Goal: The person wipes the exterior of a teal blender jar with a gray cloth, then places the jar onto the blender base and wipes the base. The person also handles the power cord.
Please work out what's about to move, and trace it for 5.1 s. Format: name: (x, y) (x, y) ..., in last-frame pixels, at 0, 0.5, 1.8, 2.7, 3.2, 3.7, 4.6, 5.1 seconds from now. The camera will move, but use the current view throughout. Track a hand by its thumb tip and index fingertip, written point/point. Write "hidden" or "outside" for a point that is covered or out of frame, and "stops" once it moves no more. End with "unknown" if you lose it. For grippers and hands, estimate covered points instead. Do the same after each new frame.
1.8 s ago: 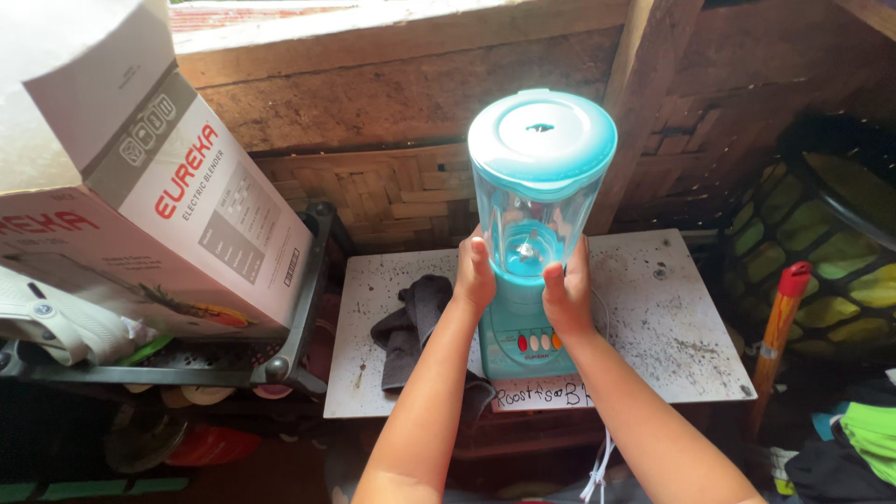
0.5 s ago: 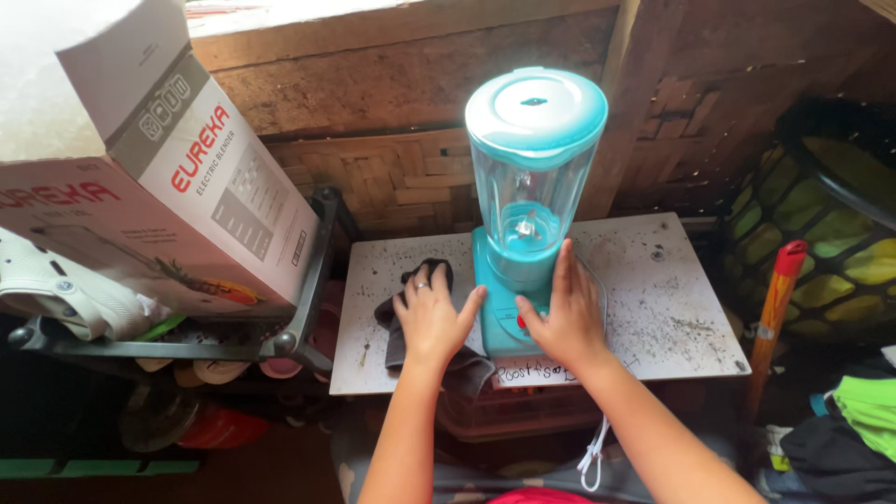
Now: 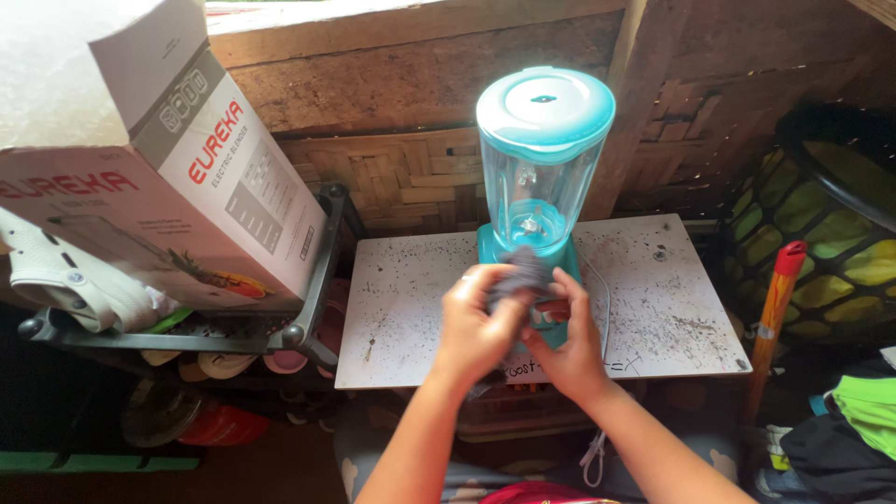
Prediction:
gray cloth: (515, 291) (652, 224) (576, 264) (582, 267) (577, 262) (572, 277) (552, 326) (553, 323)
left hand: (528, 299)/(517, 277) (515, 278)/(469, 245) (500, 285)/(476, 255) (506, 288)/(477, 256) (506, 285)/(475, 254) (508, 288)/(475, 257) (477, 321)/(474, 278) (495, 315)/(479, 298)
right hand: (527, 333)/(558, 283) (549, 239)/(552, 222) (539, 269)/(545, 264) (546, 266)/(550, 270) (541, 271)/(549, 276) (538, 269)/(532, 278) (544, 300)/(521, 288) (537, 330)/(539, 307)

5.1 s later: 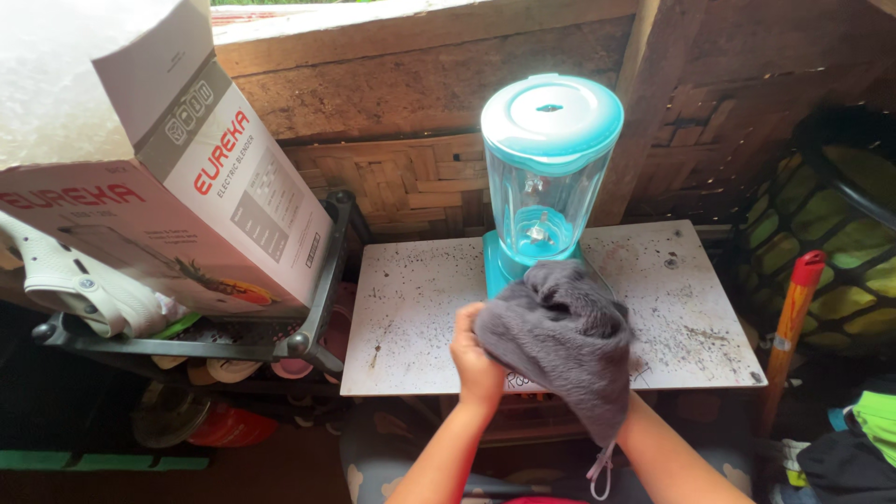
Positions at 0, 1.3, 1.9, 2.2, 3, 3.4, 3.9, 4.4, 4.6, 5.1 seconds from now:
gray cloth: (563, 336) (450, 285) (461, 301) (471, 292) (468, 299) (476, 305) (470, 293) (458, 278) (456, 281) (492, 307)
left hand: (503, 326)/(487, 308) (486, 240)/(474, 224) (516, 332)/(497, 296) (487, 255)/(489, 227) (518, 327)/(501, 288) (486, 237)/(492, 223) (496, 213)/(509, 216) (473, 234)/(480, 228) (475, 270)/(480, 255) (530, 333)/(534, 326)
right hand: (546, 342)/(548, 318) (572, 333)/(575, 315) (574, 330)/(575, 316) (574, 330)/(575, 316) (573, 330)/(574, 316) (573, 331)/(574, 317) (572, 329)/(572, 316) (573, 329)/(573, 315) (572, 331)/(573, 317) (542, 350)/(567, 307)

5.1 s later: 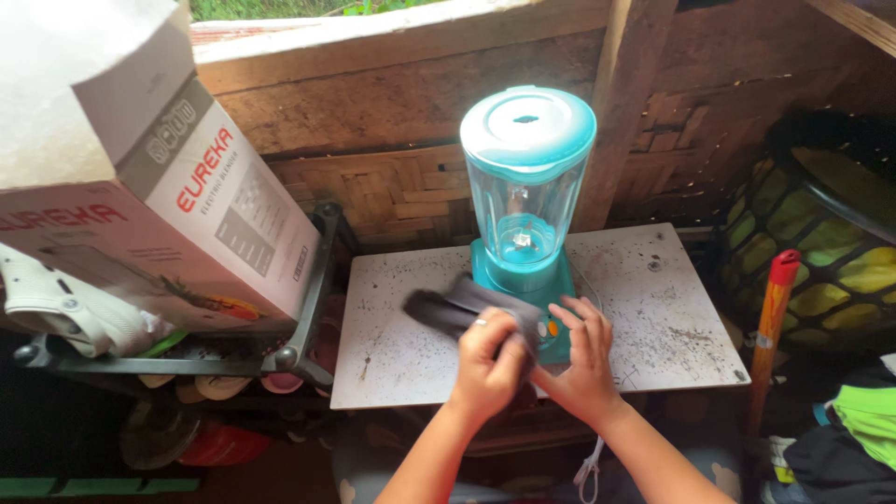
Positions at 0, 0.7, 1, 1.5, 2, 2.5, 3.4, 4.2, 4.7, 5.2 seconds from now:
gray cloth: (479, 315) (576, 277) (559, 314) (579, 280) (580, 291) (576, 302) (580, 304) (590, 300) (591, 309) (579, 277)
left hand: (517, 339)/(520, 332) (464, 295)/(465, 277) (477, 308)/(462, 275) (498, 305)/(471, 268) stops
right hand: (530, 355)/(553, 313) (559, 296)/(563, 278) (520, 344)/(532, 316) (570, 237)/(564, 211) (569, 287)/(577, 256) (550, 322)/(558, 302) (543, 316)/(568, 281) (569, 313)/(578, 276) (568, 316)/(575, 281) (569, 227)/(567, 240)

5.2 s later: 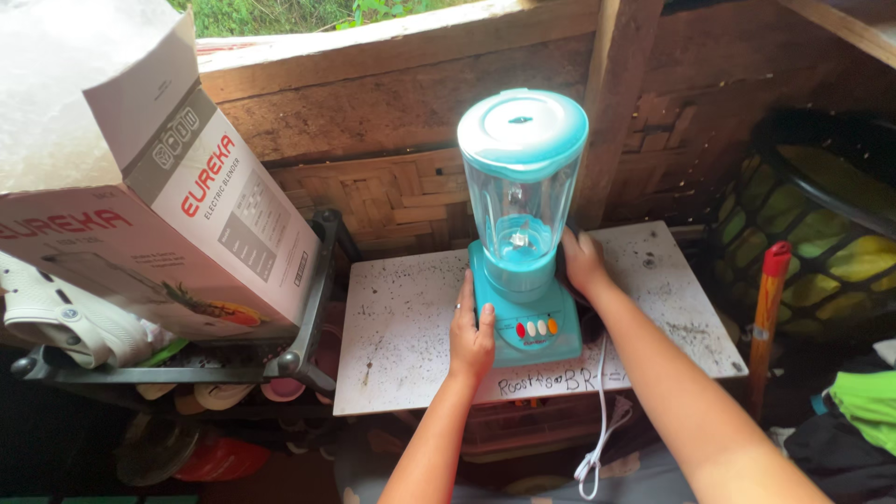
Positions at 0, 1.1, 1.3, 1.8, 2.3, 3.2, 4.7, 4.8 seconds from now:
gray cloth: (574, 277) (660, 268) (656, 283) (652, 318) (664, 332) stops
white power cord: hidden (611, 415) (617, 419) (582, 364) (560, 334) (562, 312) (523, 295) (522, 291)
left hand: (490, 303)/(468, 271) (629, 421)/(616, 402) (630, 431)/(621, 399) (588, 331)/(588, 299) (561, 274)/(563, 246) (543, 335)/(550, 317) (508, 284)/(526, 294) (514, 283)/(532, 293)
right hand: (563, 228)/(561, 241) (652, 264)/(669, 249) (634, 304)/(639, 272) (597, 340)/(610, 318) (628, 313)/(597, 303) (585, 340)/(573, 336) (579, 319)/(568, 316) (578, 320)/(569, 315)

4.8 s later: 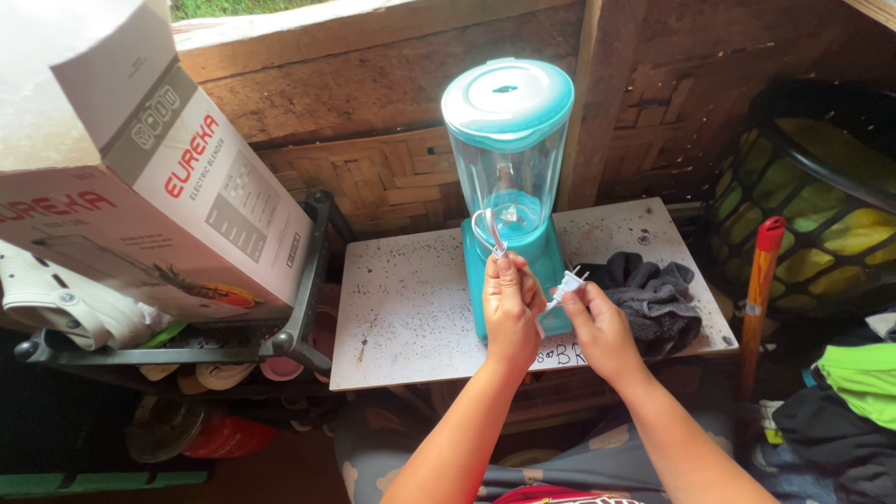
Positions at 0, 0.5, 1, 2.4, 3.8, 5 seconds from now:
gray cloth: (647, 301) (647, 301) (647, 301) (647, 301) (583, 259) (553, 269)
white power cord: (514, 269) (593, 237) (601, 230) (576, 267) (582, 242) (582, 242)
left hand: (504, 260)/(522, 269) (594, 250)/(596, 243) (582, 267)/(572, 229) (559, 312)/(569, 284) (507, 301)/(457, 261) (488, 291)/(458, 258)
right hand: (569, 296)/(561, 292) (579, 286)/(579, 260) (591, 260)/(582, 245) (579, 280)/(589, 257) (607, 251)/(623, 235) (546, 276)/(556, 257)

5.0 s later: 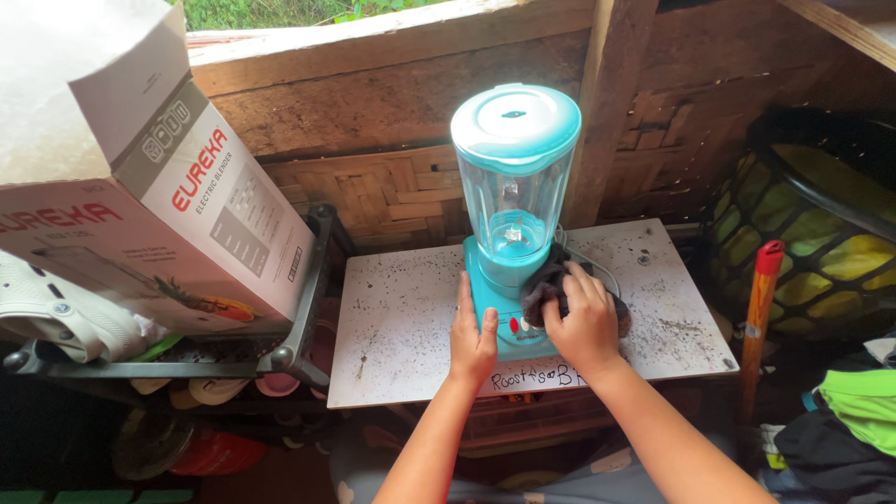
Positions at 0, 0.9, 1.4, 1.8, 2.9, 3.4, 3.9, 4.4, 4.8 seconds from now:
gray cloth: (560, 291) (565, 319) (562, 319) (564, 321) (537, 327) (505, 313) (517, 335) (506, 332) (499, 302)
left hand: (492, 309)/(463, 274) (480, 319)/(462, 276) (472, 317)/(464, 275) (483, 312)/(465, 276) (465, 311)/(465, 307) (449, 255)/(443, 245) (493, 301)/(469, 263) (473, 281)/(470, 268) (449, 213)/(450, 203)
right hand: (551, 296)/(561, 277) (504, 360)/(492, 320) (508, 356)/(492, 317) (500, 356)/(487, 312) (483, 360)/(481, 313) (537, 351)/(550, 315) (551, 357)/(560, 313) (563, 342)/(565, 304) (561, 340)/(564, 310)

